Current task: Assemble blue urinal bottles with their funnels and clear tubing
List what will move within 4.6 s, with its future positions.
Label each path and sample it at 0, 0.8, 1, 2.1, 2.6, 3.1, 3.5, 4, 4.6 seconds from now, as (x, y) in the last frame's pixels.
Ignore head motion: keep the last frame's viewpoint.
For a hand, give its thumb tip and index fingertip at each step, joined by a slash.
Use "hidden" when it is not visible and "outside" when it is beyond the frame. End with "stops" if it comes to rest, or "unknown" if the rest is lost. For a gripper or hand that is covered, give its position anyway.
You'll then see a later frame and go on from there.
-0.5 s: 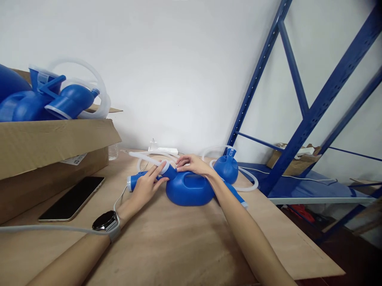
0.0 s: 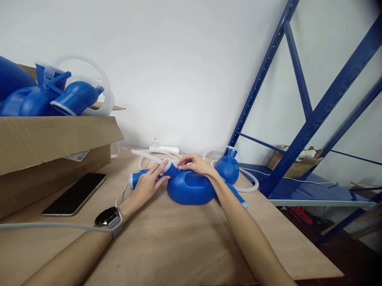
blue urinal bottle with handle: (190, 188) (190, 187) (190, 188) (196, 180) (199, 176) stops
blue funnel with spout: (138, 179) (138, 179) (138, 179) (144, 176) (115, 159) (136, 167) (149, 183) (142, 180) (143, 179)
clear tubing with white cap: (144, 155) (145, 155) (144, 155) (150, 151) (143, 157) (151, 150) (144, 156) (153, 156) (152, 157)
left hand: (169, 176)/(168, 160) (169, 177)/(168, 161) (168, 177)/(168, 160) (147, 183)/(146, 166) (121, 156)/(109, 153) (141, 171)/(133, 156) (151, 187)/(153, 169) (148, 182)/(150, 171) (150, 181)/(151, 171)
right hand: (178, 169)/(178, 166) (176, 171)/(174, 167) (175, 170)/(174, 169) (186, 168)/(183, 153) (147, 187)/(141, 176) (151, 184)/(149, 174) (159, 181)/(154, 175) (165, 175)/(167, 168) (187, 175)/(177, 182)

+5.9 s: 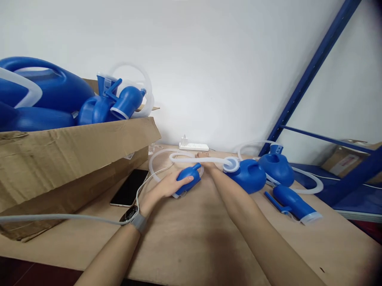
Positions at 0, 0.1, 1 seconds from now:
clear tubing with white cap: (172, 158) (172, 158) (185, 161)
left hand: (193, 176)/(192, 169) (191, 173)/(189, 167) (190, 185)/(187, 168)

